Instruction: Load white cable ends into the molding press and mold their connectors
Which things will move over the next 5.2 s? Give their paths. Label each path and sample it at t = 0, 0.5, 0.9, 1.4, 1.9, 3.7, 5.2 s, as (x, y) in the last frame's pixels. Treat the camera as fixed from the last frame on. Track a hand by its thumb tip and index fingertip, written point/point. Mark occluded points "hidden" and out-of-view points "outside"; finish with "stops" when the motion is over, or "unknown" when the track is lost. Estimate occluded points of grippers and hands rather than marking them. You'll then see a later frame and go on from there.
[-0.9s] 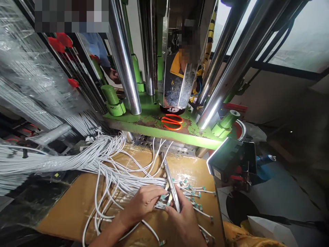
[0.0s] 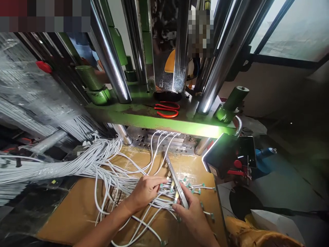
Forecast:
metal connector fixture bar: (176, 180) (177, 181) (178, 181) (178, 182) (182, 181) (185, 182) (185, 182)
small bunch of white cable ends: (161, 141) (161, 141) (161, 141) (161, 141) (161, 141) (154, 137) (148, 167)
small bunch of white cable ends: (164, 185) (165, 178) (166, 177) (167, 177) (172, 177) (173, 183) (173, 183)
left hand: (160, 183)/(170, 182) (162, 176)/(165, 172) (162, 173)/(165, 172) (162, 170)/(168, 170) (168, 168)/(173, 169) (148, 140)/(150, 143) (136, 183)/(141, 190)
right hand: (175, 206)/(176, 182) (175, 203)/(176, 182) (174, 203)/(176, 182) (174, 203)/(176, 182) (182, 206)/(183, 184) (173, 136)/(175, 137) (179, 196)/(182, 182)

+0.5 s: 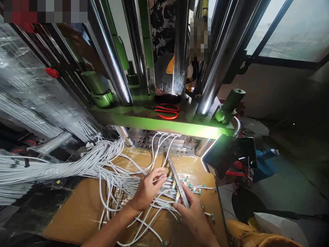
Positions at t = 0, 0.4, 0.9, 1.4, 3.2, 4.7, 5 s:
metal connector fixture bar: (178, 181) (179, 181) (179, 182) (183, 181) (186, 182) stops
metal connector fixture bar: hidden hidden hidden hidden hidden (189, 160) (193, 170)
small bunch of white cable ends: (162, 141) (162, 141) (162, 141) (162, 141) (155, 137) (149, 167) (162, 184)
small bunch of white cable ends: (166, 178) (167, 177) (168, 177) (173, 177) (174, 183) stops
left hand: (163, 176)/(166, 172) (163, 172)/(166, 172) (163, 170)/(169, 170) (169, 168)/(174, 169) (149, 140)/(151, 143) (138, 182)/(143, 189) (150, 196)/(157, 196)
right hand: (175, 203)/(177, 182) (175, 202)/(177, 182) (175, 203)/(177, 182) (182, 206)/(184, 184) (174, 137)/(175, 138) (180, 195)/(182, 182) (153, 179)/(156, 193)

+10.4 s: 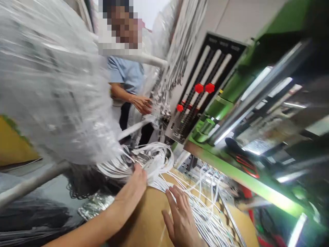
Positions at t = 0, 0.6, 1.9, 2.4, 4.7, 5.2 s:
plastic-wrapped white cable bundle: (116, 167) (126, 170) (130, 171) (108, 168) (124, 173) (128, 175)
left hand: (139, 185)/(144, 173) (172, 184)/(176, 171) outside (159, 197)/(172, 184) unknown
right hand: (167, 212)/(167, 191) (219, 223)/(212, 210) (147, 191)/(141, 182) (139, 189)/(138, 179) unknown

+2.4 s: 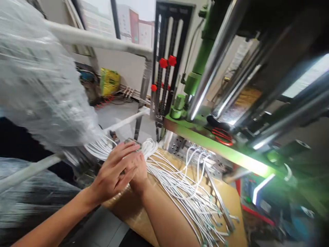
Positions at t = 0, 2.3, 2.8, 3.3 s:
plastic-wrapped white cable bundle: (100, 148) (120, 155) (118, 152) (114, 148)

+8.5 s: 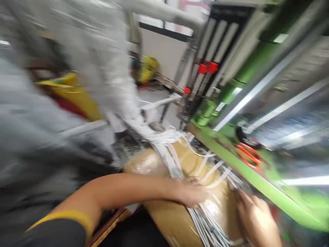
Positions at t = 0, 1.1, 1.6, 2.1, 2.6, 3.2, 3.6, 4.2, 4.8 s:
metal connector fixture bar: hidden (266, 212) (266, 212) (266, 212) (266, 212) (245, 195) (243, 204) (233, 215) (230, 213)
small bunch of white cable ends: hidden (217, 219) (214, 219) (219, 221) (220, 227) (217, 207) (211, 215) (212, 243) (213, 244)
left hand: (199, 205)/(201, 201) (218, 222)/(207, 229) (214, 224)/(204, 230) (216, 222)/(203, 232) (226, 234)/(212, 243) (226, 222)/(219, 222) (213, 215)/(217, 220) (209, 240)/outside (209, 239)/outside

